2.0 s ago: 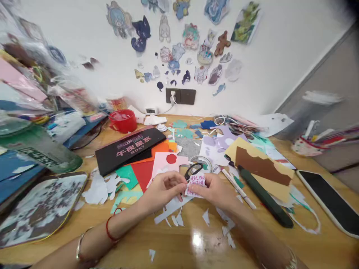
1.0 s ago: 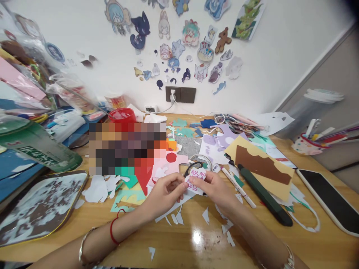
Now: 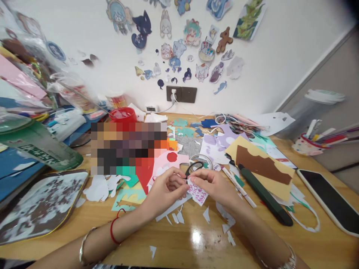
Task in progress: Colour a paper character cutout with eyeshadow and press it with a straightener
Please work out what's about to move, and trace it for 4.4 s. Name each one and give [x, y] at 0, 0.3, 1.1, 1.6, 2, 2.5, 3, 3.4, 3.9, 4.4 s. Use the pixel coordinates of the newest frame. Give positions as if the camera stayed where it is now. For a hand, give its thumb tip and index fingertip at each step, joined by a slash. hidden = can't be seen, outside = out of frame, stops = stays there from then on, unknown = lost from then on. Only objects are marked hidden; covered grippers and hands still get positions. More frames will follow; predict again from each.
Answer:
small white paper note with pink writing: [197, 192] [197, 198] [196, 196] [194, 197] [196, 195] [194, 200] [192, 193] [194, 192] [193, 191] [192, 194]
left hand: [192, 186]/[185, 179] [189, 183]/[187, 184] [189, 184]/[187, 187] [186, 186]/[185, 192] [185, 190]/[186, 192] [184, 189]/[184, 194] [182, 186]/[182, 191] [182, 184]/[183, 188] [180, 183]/[182, 185] [183, 188]/[184, 193]
right hand: [191, 179]/[187, 181] [189, 185]/[184, 186] [190, 184]/[187, 187] [189, 188]/[187, 192] [190, 189]/[187, 192] [187, 189]/[185, 194] [185, 186]/[184, 190] [186, 184]/[184, 186] [188, 182]/[184, 183] [185, 187]/[183, 191]

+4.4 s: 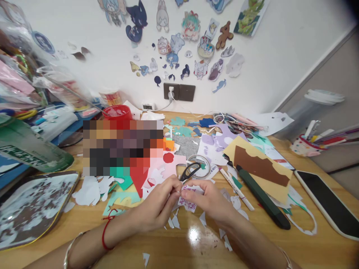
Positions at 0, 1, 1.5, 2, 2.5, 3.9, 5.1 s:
small white paper note with pink writing: [188, 199] [182, 182] [189, 193] [190, 201] [190, 199] [189, 189] [179, 190]
left hand: [178, 192]/[179, 198] [177, 179]/[173, 193] [182, 186]/[181, 191] [181, 185]/[181, 188] [182, 187]/[181, 191] [176, 188]/[179, 192] [171, 193]/[176, 188]
right hand: [180, 192]/[178, 196] [187, 181]/[188, 174] [187, 180]/[185, 178] [183, 187]/[180, 186] [183, 187]/[182, 191] [182, 183]/[180, 190] [179, 191]/[180, 187]

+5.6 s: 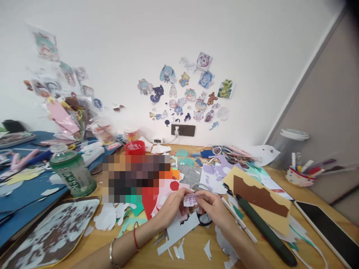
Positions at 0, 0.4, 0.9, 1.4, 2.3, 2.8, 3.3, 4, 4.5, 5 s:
left hand: [184, 188]/[195, 196] [191, 203]/[194, 199] [184, 196]/[187, 192] [189, 200]/[188, 194] [188, 196]/[189, 206] [190, 201]/[189, 210] [189, 199]/[189, 206] [191, 200]/[190, 204] [186, 196]/[190, 199] [191, 201]/[192, 200]
right hand: [194, 196]/[193, 196] [198, 201]/[190, 200] [194, 198]/[190, 194] [192, 199]/[191, 198] [192, 201]/[192, 204] [191, 204]/[191, 210] [192, 199]/[191, 197] [193, 195]/[188, 197] [190, 199]/[190, 201] [192, 199]/[190, 202]

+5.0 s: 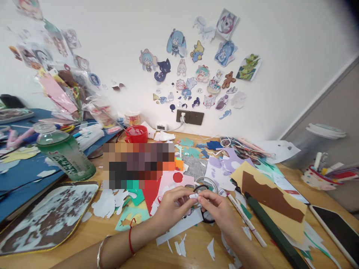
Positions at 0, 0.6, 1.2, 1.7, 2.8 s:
small white paper note with pink writing: [194, 197] [193, 195] [195, 198] [195, 204] [198, 201]
left hand: [196, 199]/[198, 197] [194, 197]/[196, 195] [194, 195]/[192, 199] [196, 199]/[195, 203] [197, 199]/[198, 205]

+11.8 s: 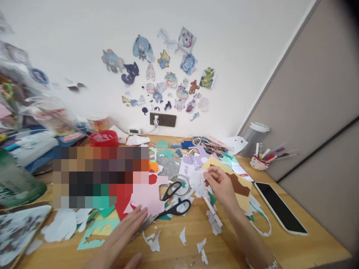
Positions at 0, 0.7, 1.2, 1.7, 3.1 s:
white paper character cutout: hidden [170, 214] [169, 214] [166, 211] [164, 204]
right hand: [204, 173]/[208, 173] [219, 229]/[211, 220] [219, 222]/[214, 226] [219, 207]/[216, 207] [178, 213]/[171, 205]

